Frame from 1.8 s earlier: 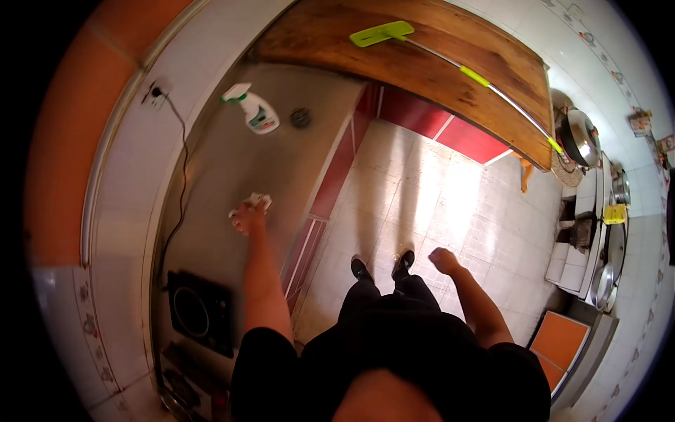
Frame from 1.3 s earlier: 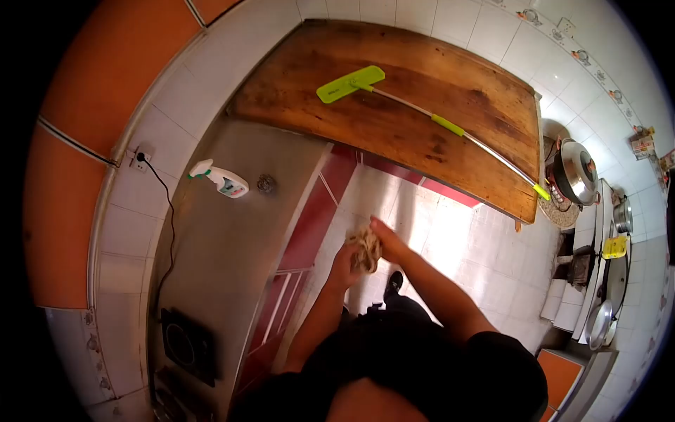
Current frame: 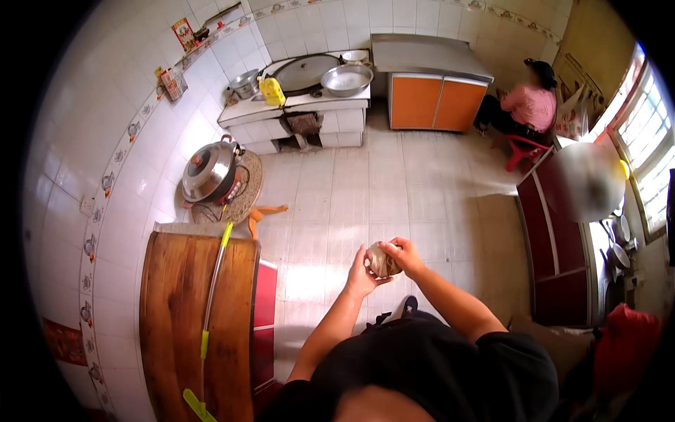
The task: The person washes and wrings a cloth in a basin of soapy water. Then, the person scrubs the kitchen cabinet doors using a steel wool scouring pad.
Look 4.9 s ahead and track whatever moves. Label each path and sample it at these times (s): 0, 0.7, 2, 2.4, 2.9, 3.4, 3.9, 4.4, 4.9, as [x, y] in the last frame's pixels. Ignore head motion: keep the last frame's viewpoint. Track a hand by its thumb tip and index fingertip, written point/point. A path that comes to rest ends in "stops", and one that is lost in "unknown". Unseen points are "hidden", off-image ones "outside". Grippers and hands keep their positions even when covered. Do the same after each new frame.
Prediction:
white and brown striped cloth: [382, 261] [370, 108] [345, 73] [347, 84] [344, 66] [344, 73] [344, 74] [347, 85] [341, 87]
left hand: [360, 246]/[378, 248] [359, 123]/[375, 124] [342, 77]/[347, 81] [341, 92]/[344, 101] [343, 75]/[345, 75] [343, 77]/[346, 80] [340, 75]/[345, 78] [343, 79]/[345, 81] [347, 84]/[342, 83]
right hand: [380, 246]/[382, 250] [368, 128]/[368, 118] [346, 76]/[347, 83] [346, 89]/[347, 84] [339, 71]/[340, 66] [343, 71]/[345, 75] [340, 72]/[343, 74] [345, 85]/[347, 87] [359, 68]/[363, 67]

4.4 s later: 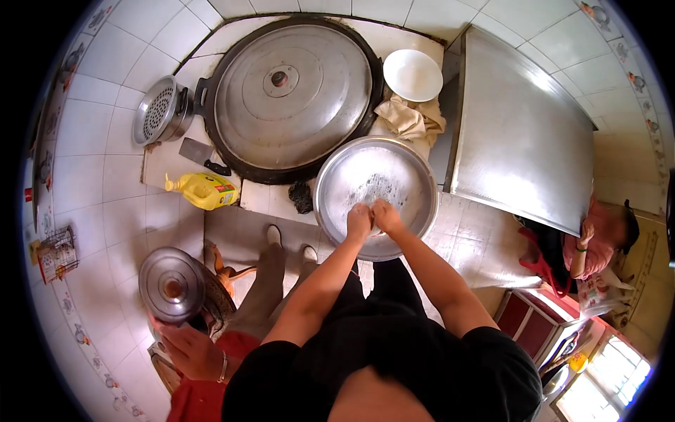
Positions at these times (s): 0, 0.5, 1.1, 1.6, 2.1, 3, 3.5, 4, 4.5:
white and brown striped cloth: [373, 219] [359, 205] [356, 214] stops
beige frayed towel: [410, 119] [408, 115] [445, 171] [452, 216] [464, 236] [579, 396] outside [547, 415] [546, 404]
left hand: [367, 204]/[371, 211] [373, 209]/[363, 195] [431, 179]/[429, 162] [428, 226]/[428, 200] [420, 234]/[428, 219] [435, 246]/[431, 240] [442, 248]/[434, 239] [440, 247]/[433, 237] [444, 251]/[439, 241]
right hand: [368, 207]/[371, 207] [413, 123]/[422, 117] [480, 180]/[470, 172] [471, 208]/[463, 192] [507, 218]/[491, 207] [601, 403]/[602, 401] outside [564, 415]/[555, 421] outside

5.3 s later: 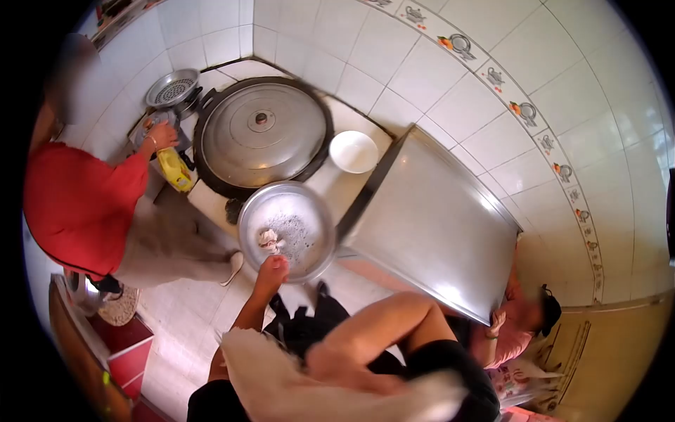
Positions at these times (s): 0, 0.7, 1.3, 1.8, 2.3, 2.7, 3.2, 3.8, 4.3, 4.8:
white and brown striped cloth: [270, 239] [265, 240] hidden hidden [282, 246] [283, 239] [285, 243] [285, 242] [287, 251] [282, 250]
beige frayed towel: [306, 390] [339, 190] stops
left hand: [286, 263]/[284, 260] [272, 244]/[256, 239] [279, 260]/[269, 248] [282, 253]/[277, 250] [278, 241]/[277, 239] [282, 234]/[289, 231] [282, 237]/[284, 237] [280, 238]/[284, 237] [276, 236]/[280, 236] [271, 241]/[275, 241]
right hand: [291, 414]/[260, 405] [344, 195]/[349, 185] [278, 246]/[278, 236] [286, 235]/[284, 226] [286, 241]/[283, 230] [281, 240]/[281, 232] [279, 240]/[281, 241] [272, 239]/[276, 233] [278, 241]/[279, 244] [290, 209]/[290, 205]

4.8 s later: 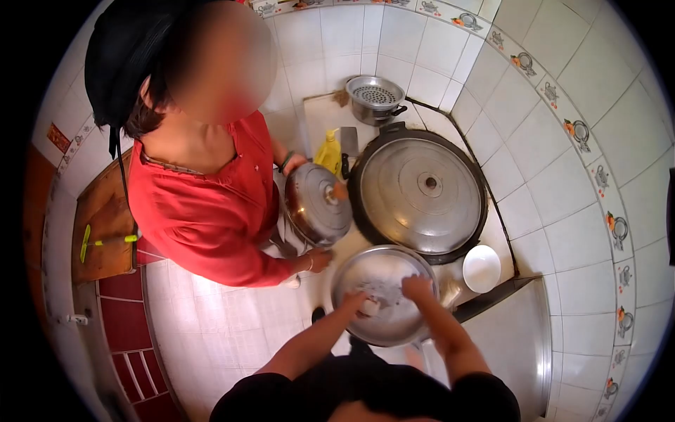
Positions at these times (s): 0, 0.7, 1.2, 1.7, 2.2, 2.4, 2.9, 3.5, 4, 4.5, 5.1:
white and brown striped cloth: [369, 306] [370, 305] [374, 300] [365, 307] [349, 309] [316, 312] [225, 298] [186, 296] [142, 317] [117, 339] [117, 350]
left hand: [367, 293]/[370, 294] [363, 292]/[368, 295] [371, 293]/[375, 295] [367, 301]/[370, 301] [340, 311]/[342, 314] [300, 312]/[302, 318] [204, 330]/[204, 332] [189, 292]/[191, 290] [140, 318]/[144, 319] [121, 341]/[125, 343] [115, 359]/[117, 354]
right hand: [404, 284]/[405, 279] [384, 222]/[385, 205] [365, 294]/[374, 297] [364, 298]/[363, 303] [343, 307]/[347, 307] [304, 306]/[309, 299] [205, 288]/[206, 277] [158, 296]/[162, 302] [126, 317]/[135, 322] [112, 339]/[117, 345] [117, 346]/[118, 343]

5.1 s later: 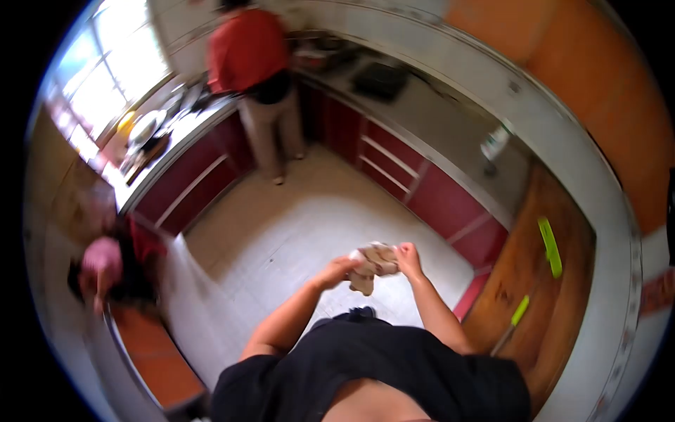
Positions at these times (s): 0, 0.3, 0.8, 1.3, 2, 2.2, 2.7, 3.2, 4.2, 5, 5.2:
white and brown striped cloth: [372, 265] [403, 275] [447, 268] [489, 246] [463, 138] [454, 144] [458, 136] stops
steel wool scouring pad: [489, 169] [489, 169] [489, 169] [489, 169] [489, 169] [490, 174] [542, 56] [541, 56] [541, 63] [528, 74] [531, 77]
left hand: [358, 260]/[366, 263] [400, 256]/[413, 263] [446, 261]/[450, 265] [484, 236]/[482, 238] [457, 135]/[457, 137] [444, 137]/[442, 129] [518, 70]/[519, 73] [517, 76]/[518, 76] [482, 119]/[483, 120] [478, 130]/[478, 131] [483, 127]/[483, 129]
right hand: [391, 247]/[398, 245] [409, 250]/[394, 254] [462, 268]/[462, 265] [494, 250]/[495, 246] [487, 169]/[496, 164] [488, 170]/[496, 169] [537, 59]/[539, 49] [539, 61]/[538, 52] [543, 67]/[541, 57] [529, 77]/[529, 68] [532, 81]/[532, 71]

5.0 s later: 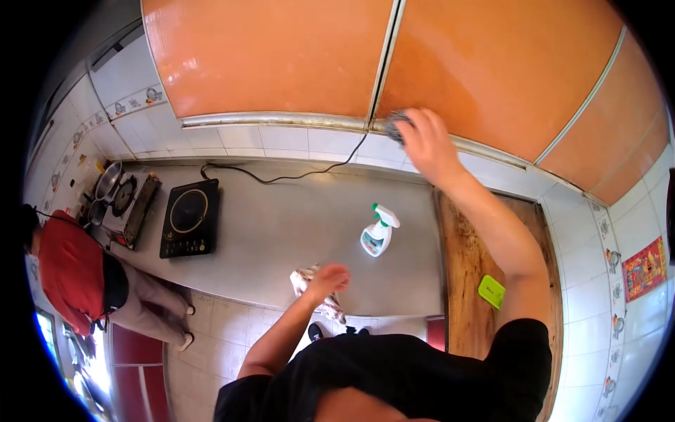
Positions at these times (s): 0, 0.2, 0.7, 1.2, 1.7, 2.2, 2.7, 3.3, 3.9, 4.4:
steel wool scouring pad: [400, 128] [410, 130] [412, 133] [410, 131] [445, 136] [476, 150] [528, 173] [497, 163] [531, 175] [539, 181]
left hand: [344, 275]/[346, 270] [350, 274]/[352, 269] [355, 281]/[356, 276] [361, 281]/[362, 277] [361, 282]/[361, 277] [367, 285]/[367, 281] [361, 289]/[360, 285] [368, 288]/[367, 285] [370, 291]/[370, 287] [368, 294]/[366, 290]
right hand: [407, 139]/[402, 121] [416, 144]/[410, 126] [407, 149]/[414, 128] [397, 147]/[407, 127] [424, 149]/[436, 132] [466, 159]/[475, 148] [516, 178]/[526, 168] [489, 173]/[495, 156] [520, 179]/[526, 165] [528, 186]/[536, 178]

